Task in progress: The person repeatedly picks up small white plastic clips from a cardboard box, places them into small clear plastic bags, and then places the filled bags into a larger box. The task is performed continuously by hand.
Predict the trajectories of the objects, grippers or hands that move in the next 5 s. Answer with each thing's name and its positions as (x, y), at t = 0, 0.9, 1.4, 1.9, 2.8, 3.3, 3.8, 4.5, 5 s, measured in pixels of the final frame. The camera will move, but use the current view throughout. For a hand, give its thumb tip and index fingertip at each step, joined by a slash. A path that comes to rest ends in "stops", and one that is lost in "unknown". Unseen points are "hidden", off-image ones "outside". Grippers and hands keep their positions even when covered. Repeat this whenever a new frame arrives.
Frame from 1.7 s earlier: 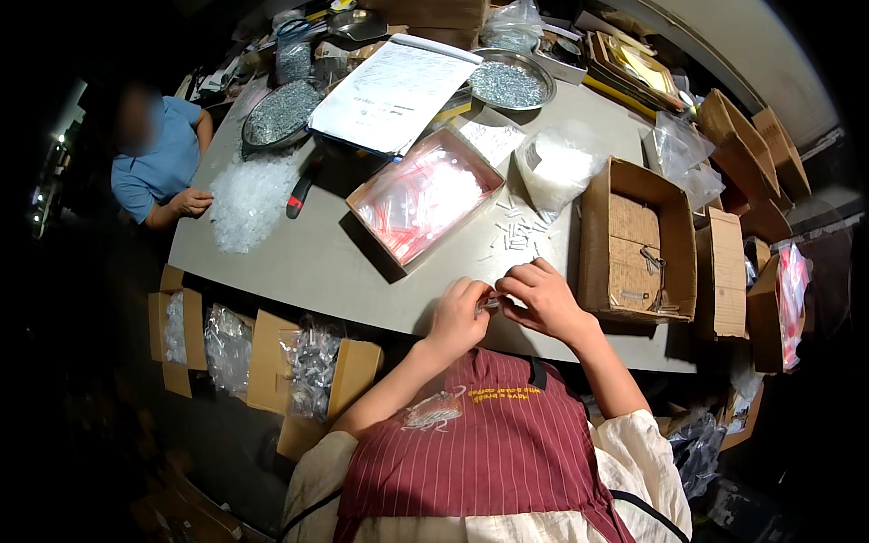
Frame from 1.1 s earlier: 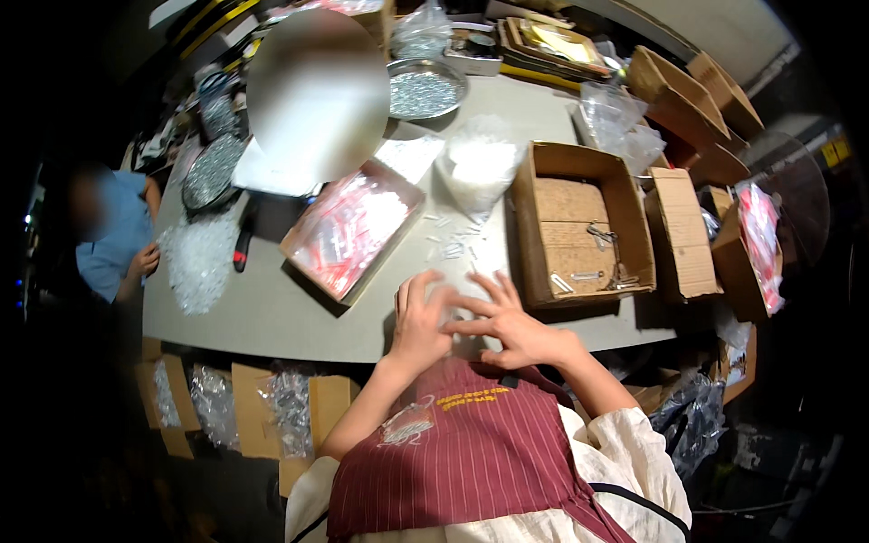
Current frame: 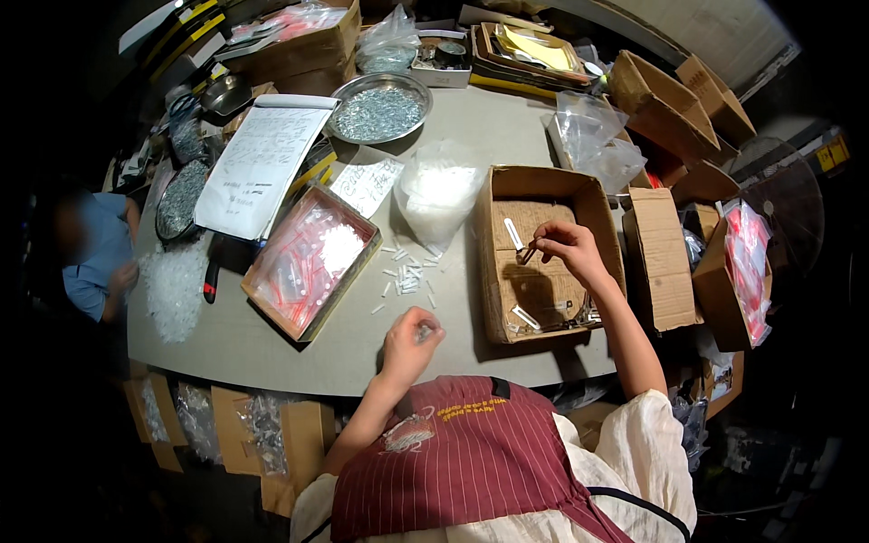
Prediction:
small clear zip bag: (425, 333) (430, 321) (351, 355) (285, 392) hidden hidden hidden hidden hidden
small clear zip bag: hidden hidden hidden hidden (304, 324) (378, 356) (366, 368) (389, 377) (364, 338)
slotted metal brackets: (528, 251) (435, 341) (343, 382) (283, 409) hidden hidden hidden hidden hidden
left hand: (440, 334)/(431, 326) (430, 337)/(435, 312) (334, 338)/(333, 336) (265, 388)/(265, 388) (273, 347)/(274, 334) (357, 364)/(367, 345) (352, 367)/(357, 361) (394, 387)/(396, 379) (359, 346)/(355, 344)
right hand: (539, 243)/(536, 238) (446, 321)/(446, 308) (355, 342)/(352, 320) (298, 377)/(301, 369) (325, 318)/(305, 311) (384, 348)/(378, 316) (423, 323)/(430, 307) (451, 289)/(457, 282) (412, 325)/(417, 319)

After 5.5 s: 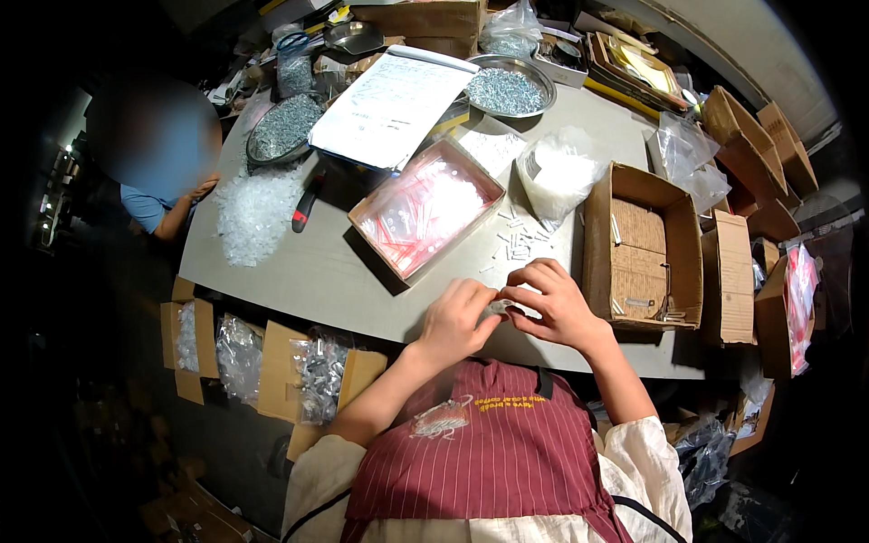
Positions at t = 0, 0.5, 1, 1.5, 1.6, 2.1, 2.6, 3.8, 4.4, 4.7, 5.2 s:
small clear zip bag: (498, 308) (483, 322) (468, 322) (444, 311) (451, 310) (467, 304) (469, 297) (484, 303) (484, 303) (487, 297) (499, 300)
slotted metal brackets: (616, 229) (616, 229) (616, 229) (613, 229) (615, 227) (616, 236) (630, 215) (630, 207) (628, 220) (634, 208) (634, 211)
left hand: (496, 316)/(494, 298) (482, 316)/(485, 293) (484, 324)/(477, 300) (465, 312)/(457, 295) (470, 313)/(463, 296) (485, 303)/(480, 287) (489, 293)/(473, 274) (502, 305)/(490, 283) (498, 305)/(484, 287) (500, 297)/(486, 280) (508, 303)/(498, 291)
right hand: (517, 311)/(509, 292) (510, 358)/(480, 326) (546, 256)/(536, 230) (622, 245)/(621, 226) (618, 250)/(614, 239) (625, 249)/(630, 245) (642, 211)/(650, 215) (642, 209)/(650, 207) (639, 217)/(646, 207) (640, 213)/(649, 205) (645, 209)/(652, 202)

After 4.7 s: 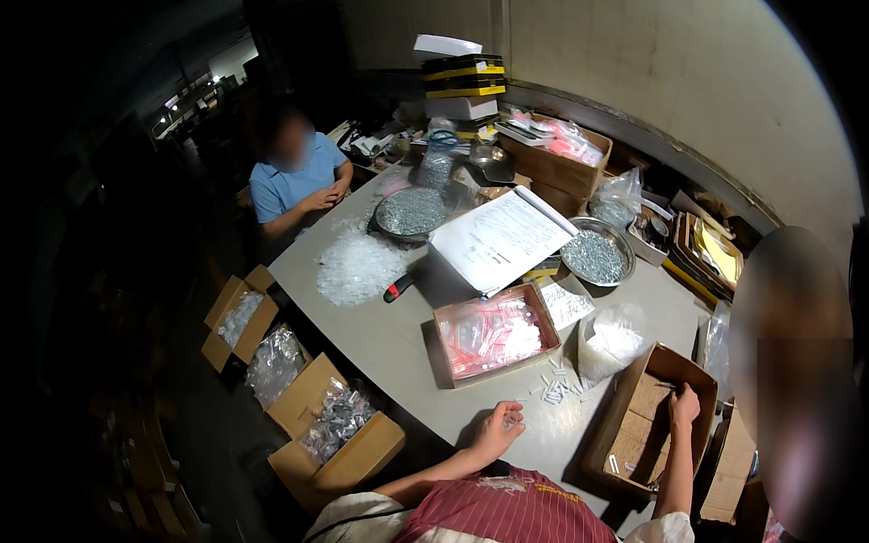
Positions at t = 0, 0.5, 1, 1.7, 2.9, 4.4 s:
small clear zip bag: (512, 422) (520, 429) (563, 439) (569, 434) (437, 388) hidden
slotted metal brackets: (668, 387) (667, 389) (578, 431) (576, 443) hidden hidden
left hand: (522, 427)/(517, 408) (527, 434)/(522, 421) (570, 442)/(576, 425) (569, 435)/(579, 424) (419, 370)/(426, 372) (491, 386)/(496, 379)
right hand: (673, 393)/(683, 386) (677, 389)/(686, 384) (587, 443)/(588, 433) (583, 437)/(582, 429) (478, 368)/(483, 374) (511, 386)/(500, 394)

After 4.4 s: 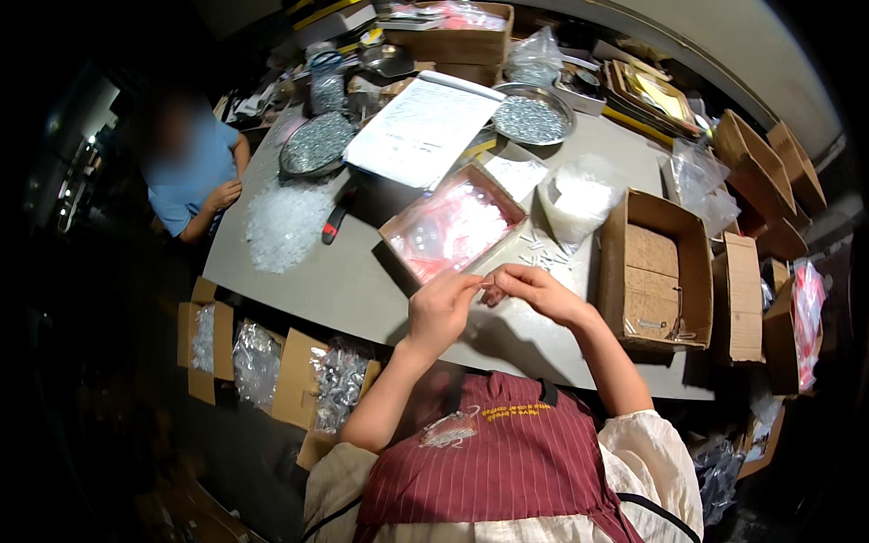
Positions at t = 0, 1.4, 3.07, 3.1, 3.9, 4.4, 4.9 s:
open brown cardboard box: (654, 270) (654, 270) (654, 270) (654, 270) (664, 277) (683, 270) (659, 292)
small clear zip bag: (489, 292) (520, 311) (535, 336) stops
left hand: (475, 286)/(477, 277) (517, 320)/(517, 303) (548, 335)/(543, 330) (547, 334)/(541, 329) (551, 336)/(546, 331) stops
right hand: (496, 279)/(487, 291) (547, 306)/(542, 290) (661, 315)/(660, 302) (665, 312)/(663, 297) (677, 359)/(665, 339) (722, 332)/(711, 312) (684, 316)/(683, 310)

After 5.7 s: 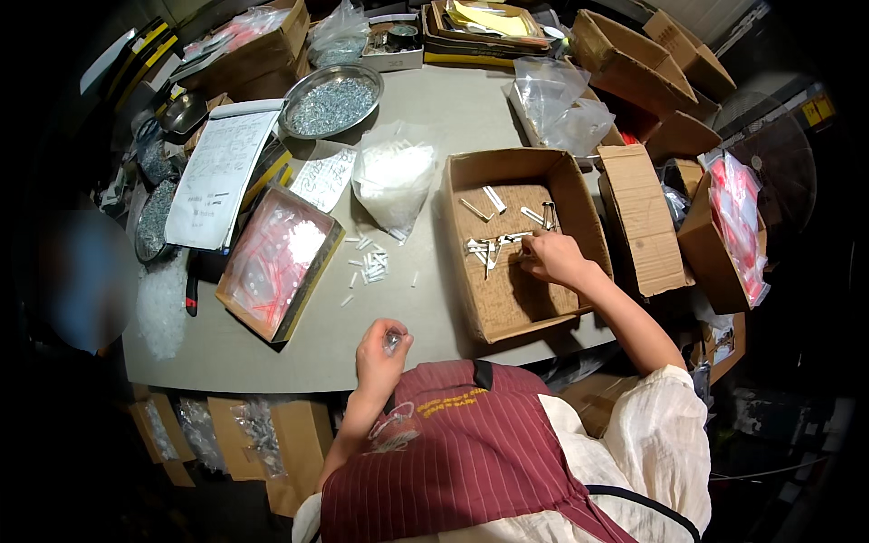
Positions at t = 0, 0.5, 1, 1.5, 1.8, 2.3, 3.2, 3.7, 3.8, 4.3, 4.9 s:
small clear zip bag: (392, 342) (441, 322) (399, 336) (316, 352) (280, 380) (236, 426) hidden hidden hidden hidden hidden
small clear zip bag: hidden hidden hidden hidden hidden (289, 257) (293, 358) (326, 362) (336, 355) (361, 347) (408, 338)
slotted metal brackets: (520, 257) (454, 324) (392, 341) (315, 369) (282, 393) hidden hidden hidden hidden hidden hidden
left hand: (408, 338)/(400, 334) (452, 322)/(446, 310) (416, 336)/(414, 308) (304, 343)/(306, 339) (267, 377)/(268, 378) (244, 426)/(244, 422) (296, 356)/(295, 348) (319, 355)/(317, 358) (327, 351)/(325, 350) (371, 349)/(354, 340) (417, 331)/(410, 310)
right hand: (532, 261)/(537, 252) (470, 311)/(471, 302) (435, 338)/(417, 335) (312, 336)/(318, 323) (284, 374)/(280, 364) (287, 256)/(294, 244) (365, 291)/(360, 272) (401, 282)/(407, 272) (392, 278)/(397, 269) (380, 344)/(369, 332) (442, 366)/(407, 351)

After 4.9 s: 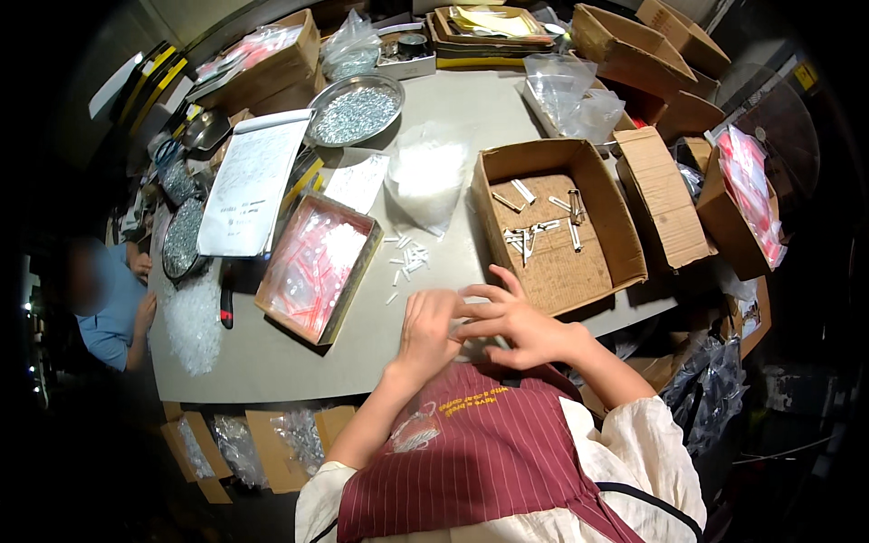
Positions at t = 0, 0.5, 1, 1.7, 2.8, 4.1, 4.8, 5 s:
small clear zip bag: (458, 327) (449, 314) (438, 318) (439, 319) (455, 320) (340, 356) (275, 423) hidden
slotted metal brackets: (547, 225) (537, 220) (524, 196) (523, 209) (446, 324) hidden hidden hidden
left hand: (464, 321)/(457, 301) (463, 316)/(453, 306) (453, 318)/(442, 310) (454, 319)/(444, 312) (465, 330)/(454, 312) (326, 358)/(325, 358) (283, 423)/(283, 422) (285, 410)/(282, 406)
right hand: (494, 351)/(458, 340) (542, 226)/(545, 221) (534, 202)/(534, 196) (526, 213)/(522, 206) (484, 334)/(459, 329) (339, 360)/(334, 345) (358, 232)/(358, 218) (346, 230)/(338, 220)

